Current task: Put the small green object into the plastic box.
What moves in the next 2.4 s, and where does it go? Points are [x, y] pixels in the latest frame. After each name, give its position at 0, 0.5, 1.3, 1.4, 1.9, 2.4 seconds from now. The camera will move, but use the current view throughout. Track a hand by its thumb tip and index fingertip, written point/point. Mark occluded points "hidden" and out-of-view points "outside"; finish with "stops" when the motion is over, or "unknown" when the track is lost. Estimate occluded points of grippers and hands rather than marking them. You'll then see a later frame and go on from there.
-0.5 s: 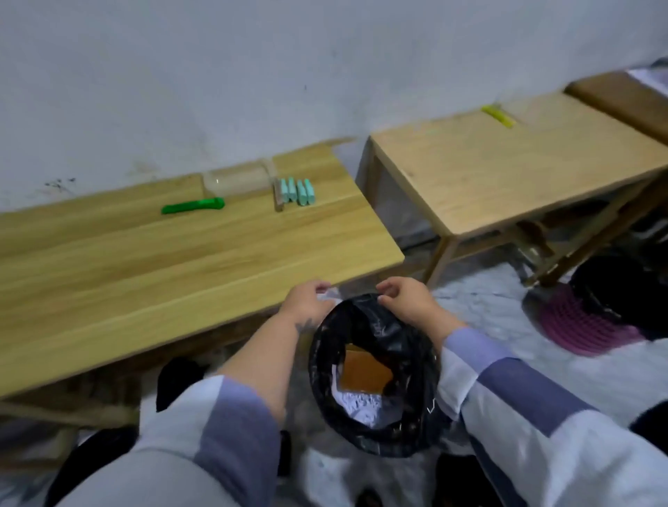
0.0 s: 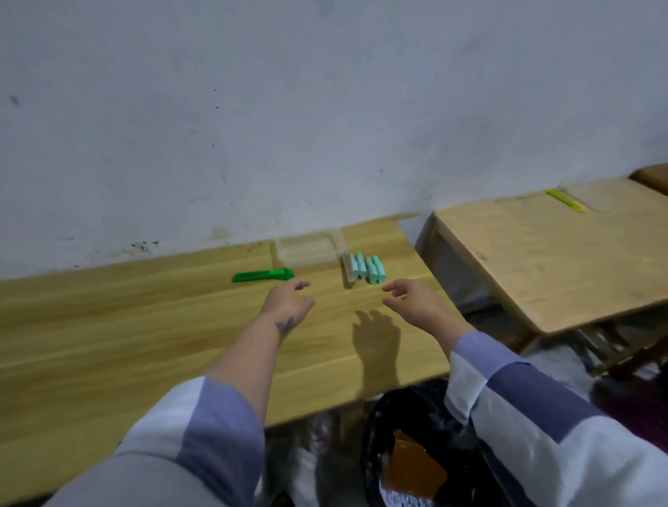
bunch of small mint-green and brown items: [363, 269] [359, 266] [365, 243] [351, 231] [295, 252] [296, 250]
left hand: [313, 299]/[307, 283] [294, 252]/[269, 242] [301, 249]/[271, 236] [303, 250]/[272, 235] [301, 256]/[276, 238] [300, 253]/[268, 238]
right hand: [382, 299]/[384, 290] [343, 270]/[370, 257] [354, 246]/[369, 230] [342, 236]/[352, 218] [301, 255]/[288, 239] [302, 247]/[295, 232]

